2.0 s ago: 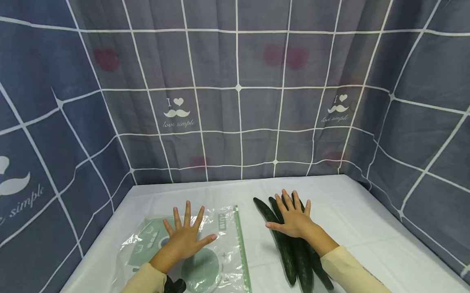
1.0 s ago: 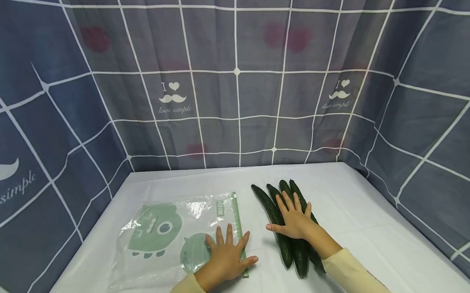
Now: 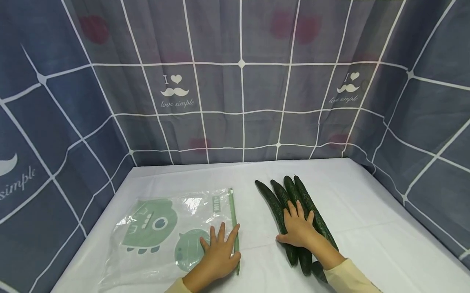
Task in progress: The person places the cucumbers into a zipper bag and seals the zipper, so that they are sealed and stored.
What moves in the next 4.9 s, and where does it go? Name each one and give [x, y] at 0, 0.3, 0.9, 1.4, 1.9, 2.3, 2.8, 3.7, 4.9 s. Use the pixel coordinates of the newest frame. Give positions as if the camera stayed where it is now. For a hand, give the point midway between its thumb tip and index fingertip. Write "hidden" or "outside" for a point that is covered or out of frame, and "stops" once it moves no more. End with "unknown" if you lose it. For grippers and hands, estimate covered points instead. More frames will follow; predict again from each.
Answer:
curved dark green cucumber: [281, 218] [279, 219] [276, 217] [278, 203] [276, 208] [273, 204] [255, 208] [237, 216] [195, 209]
right hand: [281, 226] [279, 227] [276, 222] [289, 214] [293, 222] [293, 214] [270, 215] [265, 230] [224, 210]

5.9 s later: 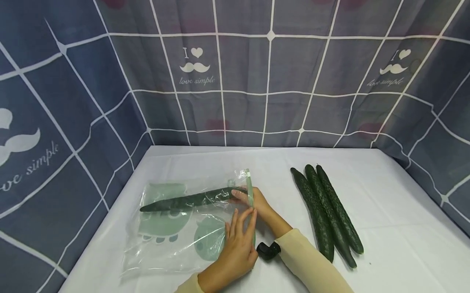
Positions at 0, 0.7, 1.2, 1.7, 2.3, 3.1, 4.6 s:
curved dark green cucumber: [194, 200] [199, 190] [198, 190] [197, 190] [194, 196] stops
thick dark green cucumber: [316, 211] [316, 211] [316, 211] [316, 211] [316, 211] [316, 211] [305, 208]
left hand: [252, 232] [251, 231] [247, 237] [239, 238] stops
right hand: [229, 192] [232, 186] [235, 187] [239, 193] [274, 213] [324, 238] [314, 236]

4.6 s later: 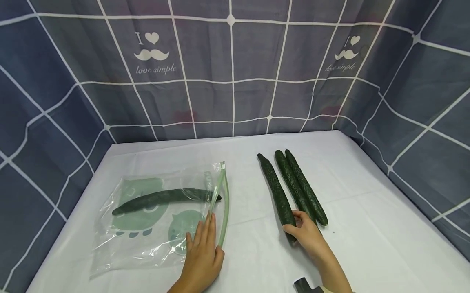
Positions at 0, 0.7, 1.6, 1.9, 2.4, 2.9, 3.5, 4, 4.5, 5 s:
clear zipper bag with green cartoon print: [162, 218] [163, 217] [163, 216] [162, 216] [162, 215] [162, 216] [162, 215] [163, 213] [169, 204] [171, 204]
thick dark green cucumber: [278, 194] [281, 192] [274, 219] [257, 209] [199, 202] [170, 207] [163, 209] [164, 205] [170, 193] [171, 194]
right hand: [288, 219] [293, 210] [302, 232] [279, 216] [228, 208] [199, 207] [199, 206] [198, 202] [201, 195] [203, 199]

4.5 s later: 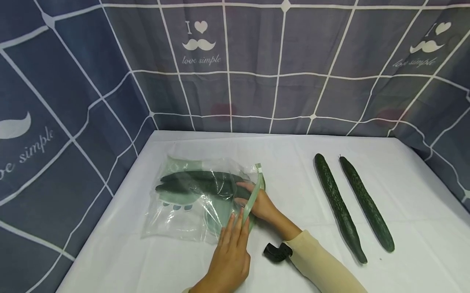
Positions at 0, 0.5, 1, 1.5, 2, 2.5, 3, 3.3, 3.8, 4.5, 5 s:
long dark green cucumber: [339, 208] [339, 208] [339, 208] [339, 208] [339, 208] [343, 204] [348, 201] [351, 202] [349, 208] [316, 218] [264, 200]
left hand: [245, 234] [249, 235] [256, 229] [257, 228] [258, 228] [256, 226] stops
right hand: [235, 192] [236, 197] [268, 205] [331, 207] [356, 237] [355, 228] [360, 219] [365, 222] [377, 232] [356, 240] [300, 213]

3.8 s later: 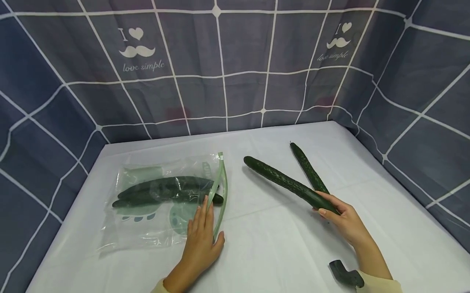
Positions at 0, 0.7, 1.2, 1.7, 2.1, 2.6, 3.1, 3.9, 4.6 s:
long dark green cucumber: [293, 186] [267, 199] [220, 193] [174, 193] [161, 196] [157, 198] [162, 205] [166, 207] [166, 207]
right hand: [318, 202] [301, 212] [254, 199] [211, 197] [194, 198] [189, 202] [195, 204] [197, 209] [204, 204]

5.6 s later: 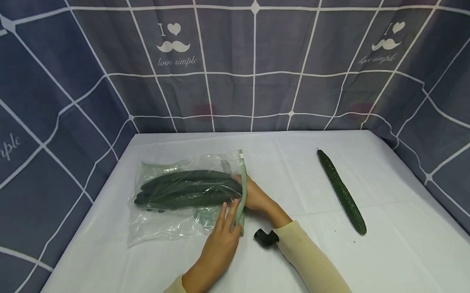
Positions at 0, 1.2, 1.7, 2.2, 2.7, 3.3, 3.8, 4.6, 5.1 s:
slender dark green cucumber: [342, 191] [342, 191] [342, 191] [342, 191] [345, 189] [345, 183] [341, 177] [317, 200] [300, 208]
left hand: [235, 235] [241, 223] [238, 222] [238, 220] stops
right hand: [228, 189] [255, 187] [330, 199] [357, 210] [355, 208] [361, 196] [362, 197] [355, 219] [338, 223]

